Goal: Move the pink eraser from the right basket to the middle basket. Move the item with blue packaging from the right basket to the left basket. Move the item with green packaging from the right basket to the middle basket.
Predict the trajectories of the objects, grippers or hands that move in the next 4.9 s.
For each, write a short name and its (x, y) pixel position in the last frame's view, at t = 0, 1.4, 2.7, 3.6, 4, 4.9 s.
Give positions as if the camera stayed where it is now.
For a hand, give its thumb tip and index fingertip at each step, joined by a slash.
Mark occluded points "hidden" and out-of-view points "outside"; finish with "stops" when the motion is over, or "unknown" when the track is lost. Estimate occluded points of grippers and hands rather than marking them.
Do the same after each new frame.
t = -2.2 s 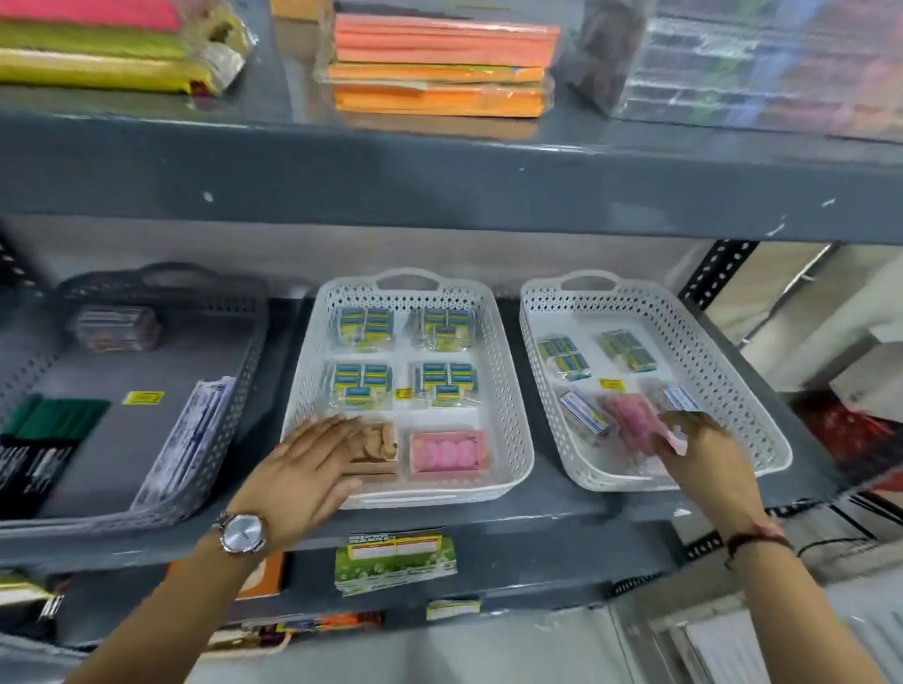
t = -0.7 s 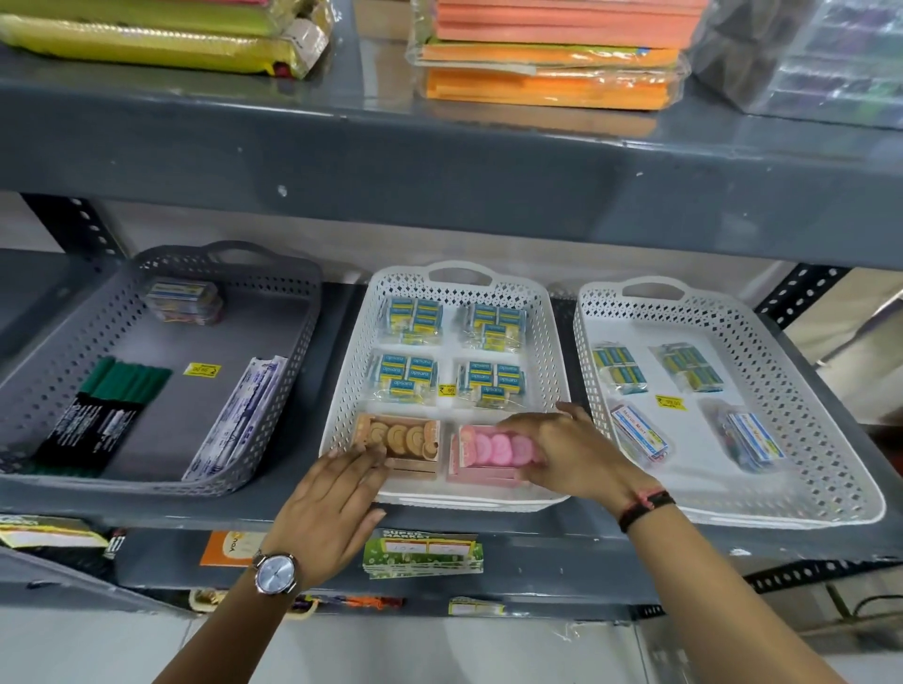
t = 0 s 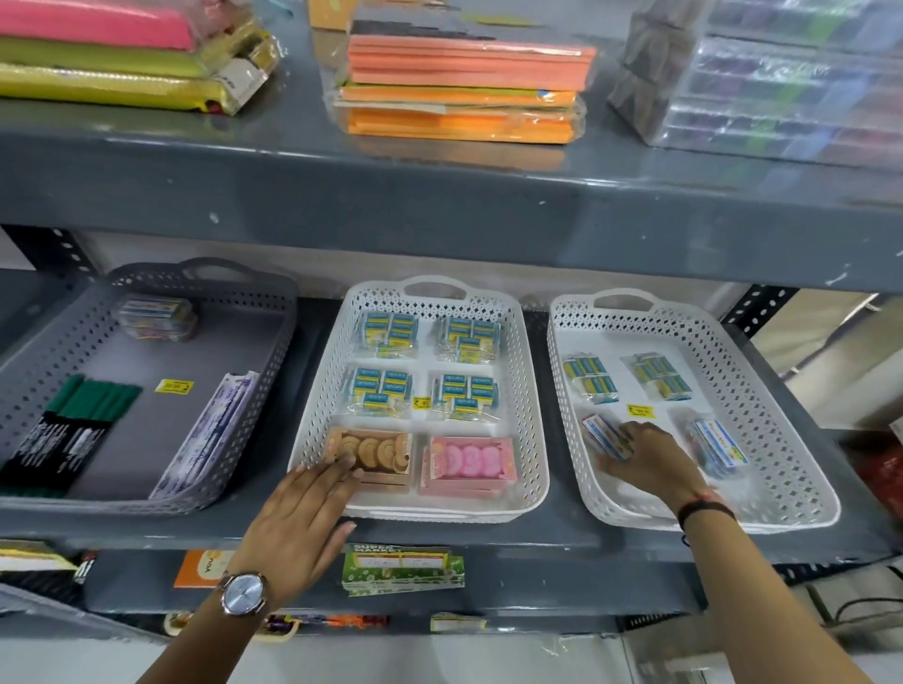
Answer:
clear pack with blue label: (607, 437) (239, 311) (253, 320) stops
clear pack with blue label: (717, 446) hidden (706, 448) (370, 291) (232, 297) (257, 303)
left hand: (356, 502)/(349, 472) (216, 513)/(230, 482) (451, 475)/(421, 457) (227, 424)/(227, 423) (224, 471)/(227, 448) (370, 438)/(359, 431)
right hand: (595, 461)/(619, 441) (247, 324)/(252, 295) (676, 448)/(702, 435) (371, 315)/(384, 308) (238, 311)/(251, 294) (480, 320)/(484, 304)

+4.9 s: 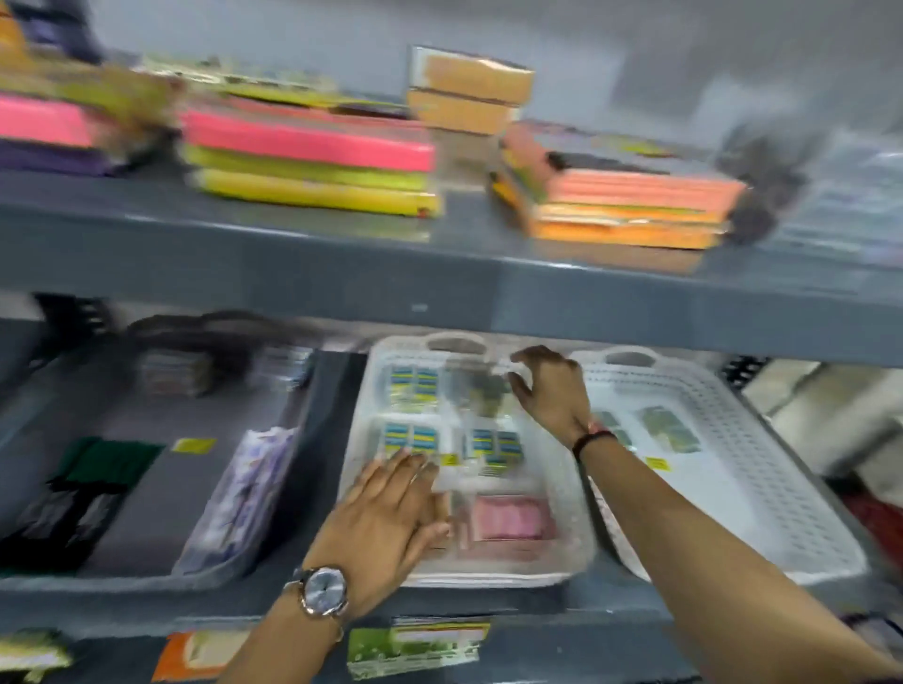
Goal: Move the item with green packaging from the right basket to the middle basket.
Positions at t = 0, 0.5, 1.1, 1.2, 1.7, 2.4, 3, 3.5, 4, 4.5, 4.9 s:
green and yellow eraser pack: (610, 427) (603, 427) (609, 433) (606, 433) (586, 376) (404, 443) stops
green and yellow eraser pack: (669, 429) (669, 429) (669, 429) (669, 429) (669, 429) (669, 429) (665, 425) (662, 423) (572, 393) (498, 448) (493, 446)
left hand: (431, 502)/(402, 493) (455, 521)/(425, 516) (435, 525)/(416, 528) (433, 525)/(415, 529) (419, 538)/(403, 537) (411, 540)/(396, 536) (536, 532)/(497, 522) (544, 539)/(499, 525) (465, 525)/(432, 520) (437, 515)/(416, 527) (442, 522)/(433, 477)
right hand: (507, 377)/(508, 361) (598, 442)/(623, 424) (605, 452)/(620, 434) (601, 456)/(615, 436) (576, 398)/(593, 373) (406, 464)/(404, 424) (636, 414)/(642, 403) (658, 441)/(678, 428) (579, 429)/(573, 391) (515, 462)/(497, 434) (509, 466)/(491, 429)

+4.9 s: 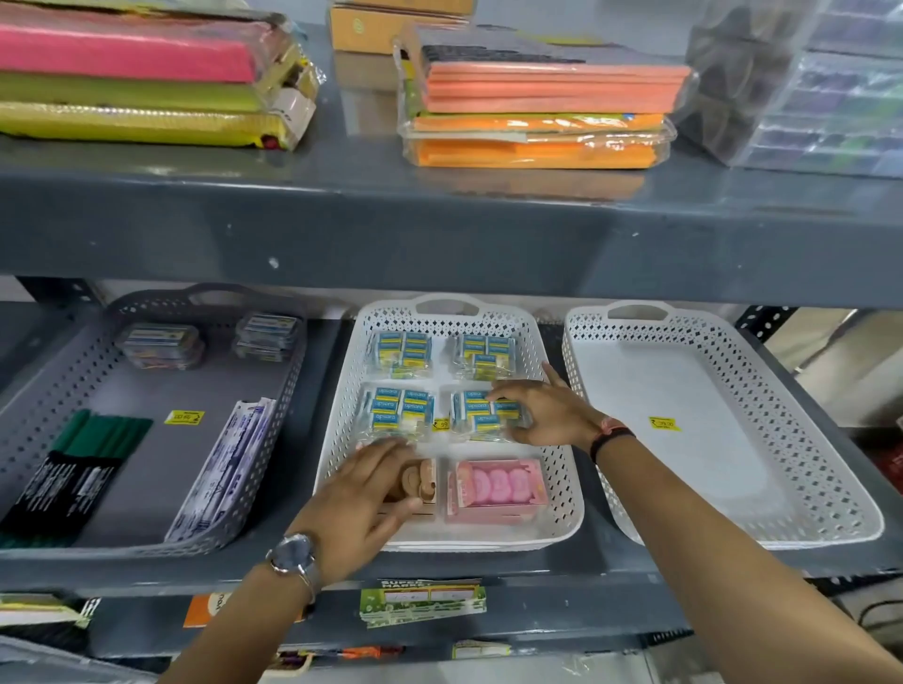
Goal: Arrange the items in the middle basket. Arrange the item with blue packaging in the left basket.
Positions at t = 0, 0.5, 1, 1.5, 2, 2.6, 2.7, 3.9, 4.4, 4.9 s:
left hand: (421, 490)/(417, 444) (399, 437)/(401, 364) (402, 425)/(404, 373) (398, 434)/(404, 375) (406, 430)/(407, 363) (474, 515)/(485, 442) (467, 504)/(480, 445) (385, 433)/(389, 375) (166, 371)/(172, 330) (225, 323)/(237, 301)
right hand: (503, 430)/(486, 392) (489, 437)/(478, 377) (486, 434)/(479, 380) (484, 438)/(478, 382) (488, 431)/(481, 372) (527, 510)/(506, 453) (523, 509)/(504, 454) (461, 448)/(439, 402) (253, 359)/(266, 330) (278, 349)/(284, 307)

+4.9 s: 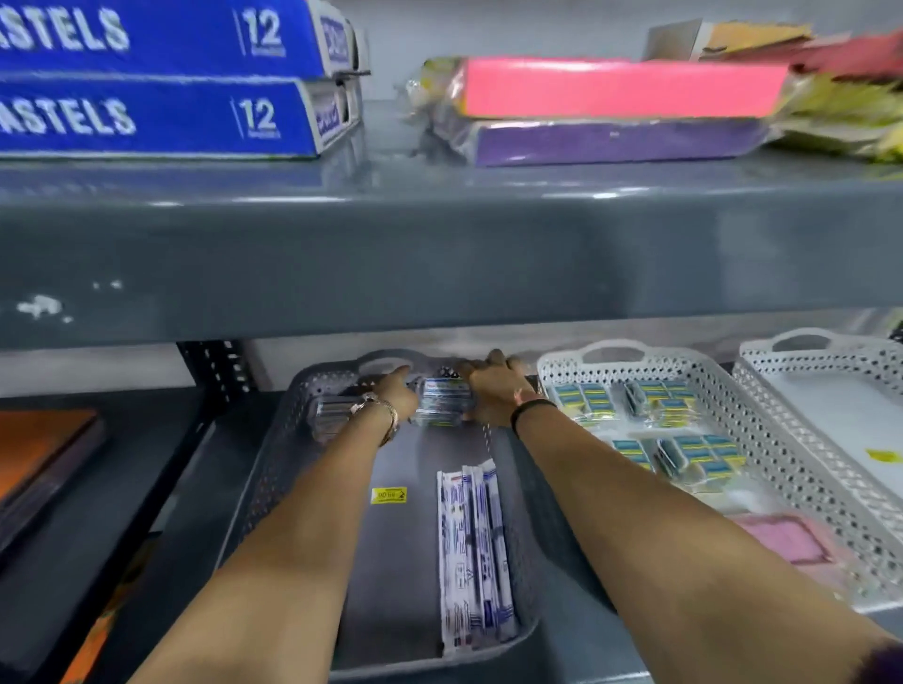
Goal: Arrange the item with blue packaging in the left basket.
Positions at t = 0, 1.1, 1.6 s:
clear pack with blue label: (442, 409) (433, 417) (428, 424)
clear pack with blue label: (442, 391) (433, 398) (428, 404)
left hand: (408, 390)/(408, 367) (402, 400)/(415, 408) (380, 359)/(407, 403)
right hand: (465, 413)/(458, 369) (455, 406)/(453, 389) (463, 405)/(459, 391)

